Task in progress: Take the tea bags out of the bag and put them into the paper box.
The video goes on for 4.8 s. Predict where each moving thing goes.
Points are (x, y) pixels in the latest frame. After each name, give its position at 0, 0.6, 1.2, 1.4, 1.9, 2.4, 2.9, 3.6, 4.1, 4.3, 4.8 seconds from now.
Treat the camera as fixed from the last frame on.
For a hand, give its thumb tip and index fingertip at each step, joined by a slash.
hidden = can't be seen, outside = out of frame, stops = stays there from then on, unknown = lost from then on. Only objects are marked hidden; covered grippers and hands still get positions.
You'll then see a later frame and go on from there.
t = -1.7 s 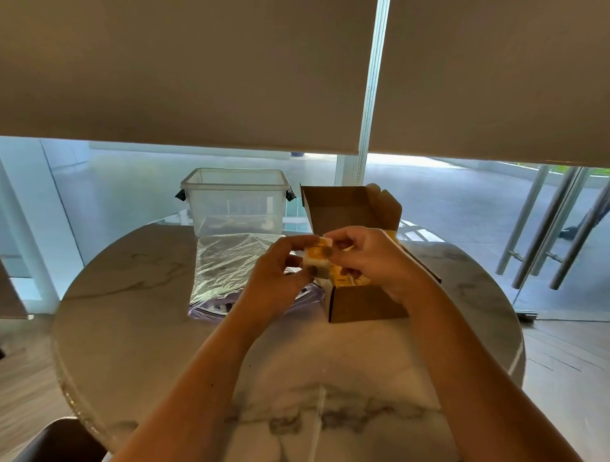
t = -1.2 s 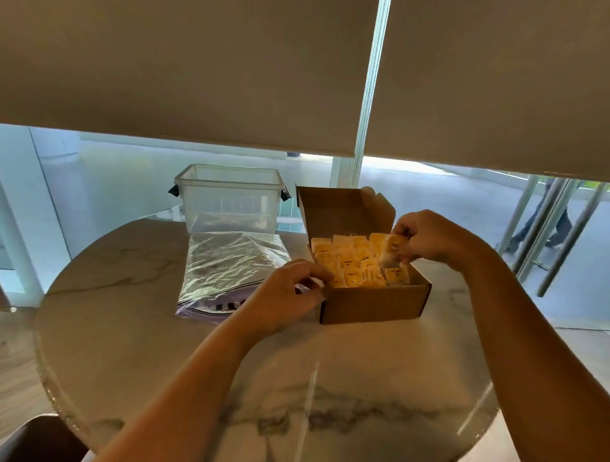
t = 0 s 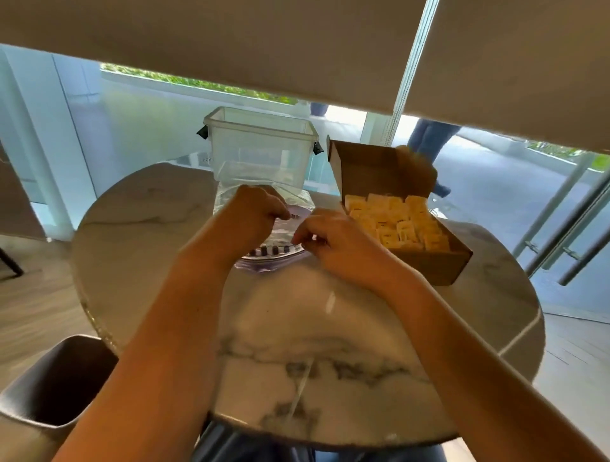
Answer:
clear zip bag with purple seal: (272, 229) (310, 212) (303, 218) (307, 218) (302, 223) (272, 216) stops
tea bag with yellow tag: hidden hidden hidden hidden hidden (316, 199) (351, 189) (342, 202) (387, 195) (431, 208) (428, 237)
tea bag with yellow tag: hidden hidden hidden hidden hidden (299, 212) (315, 192) (316, 194) (337, 200) (321, 187) (322, 189)
left hand: (271, 210)/(287, 210) (272, 196)/(300, 173) (267, 193)/(294, 169) (267, 191)/(294, 164) (277, 219)/(310, 202) (313, 215)/(305, 211) (337, 195)/(328, 180) (333, 189)/(336, 187) (344, 199)/(342, 201) (327, 187)/(326, 184) (327, 184)/(328, 183)
right hand: (304, 239)/(291, 236) (308, 251)/(290, 235) (282, 206)/(287, 206) (282, 215)/(283, 211) (300, 249)/(289, 237) (310, 208)/(322, 171) (353, 188)/(357, 157) (340, 194)/(333, 170) (394, 191)/(394, 178) (431, 204)/(432, 200) (436, 228)/(431, 220)

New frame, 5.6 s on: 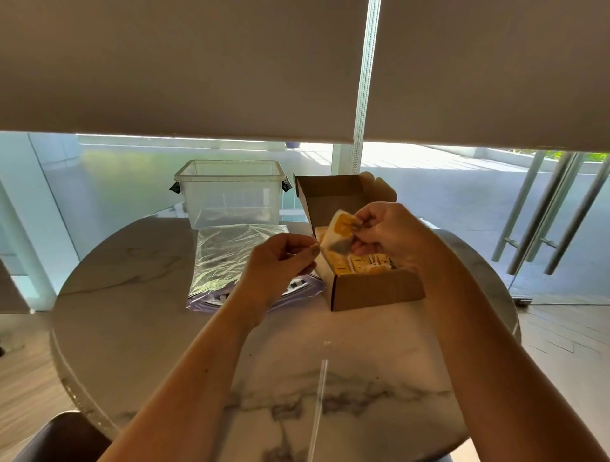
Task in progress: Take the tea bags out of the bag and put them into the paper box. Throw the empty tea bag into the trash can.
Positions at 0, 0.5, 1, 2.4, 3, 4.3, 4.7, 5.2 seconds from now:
clear zip bag with purple seal: (238, 265) (238, 265) (238, 265) (245, 281) (244, 289) (230, 265) (254, 265) (256, 278)
tea bag with yellow tag: (340, 232) (390, 256) hidden hidden hidden hidden hidden hidden
left hand: (314, 250)/(316, 242) (302, 243)/(309, 236) (299, 242)/(307, 235) (246, 261)/(244, 253) (182, 285)/(190, 272) (241, 258)/(203, 230) (240, 268)/(242, 247) (259, 279)/(245, 251)
right hand: (351, 231)/(348, 224) (398, 256)/(392, 258) (386, 258)/(384, 253) (271, 296)/(286, 281) (279, 273)/(297, 267) (272, 279)/(261, 282) (275, 267)/(271, 255) (297, 265)/(272, 269)

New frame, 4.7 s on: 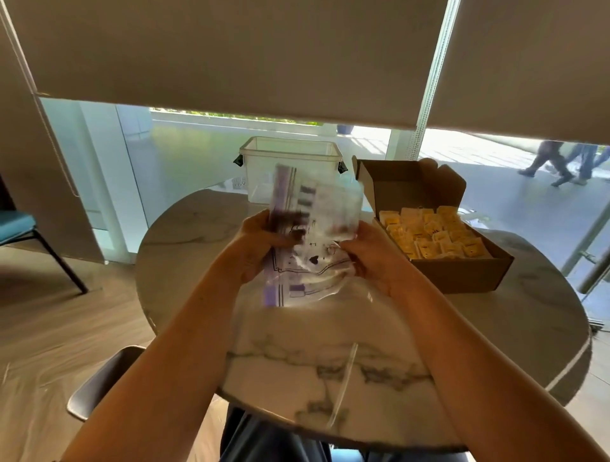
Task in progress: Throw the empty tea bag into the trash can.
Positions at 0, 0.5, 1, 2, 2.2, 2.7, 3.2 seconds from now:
clear zip bag with purple seal: (311, 236) (312, 249) (306, 225) (19, 437) (41, 416) (84, 393) (121, 406)
left hand: (294, 239)/(299, 220) (313, 251)/(300, 225) (301, 233)/(290, 218) (11, 446)/outside (59, 418)/(51, 412) (77, 402)/(78, 393) (87, 414)/(76, 401)
right hand: (327, 244)/(324, 231) (349, 244)/(325, 244) (322, 228)/(328, 207) (31, 428)/(42, 411) (62, 422)/(50, 411) (93, 372)/(90, 380) (120, 395)/(125, 391)

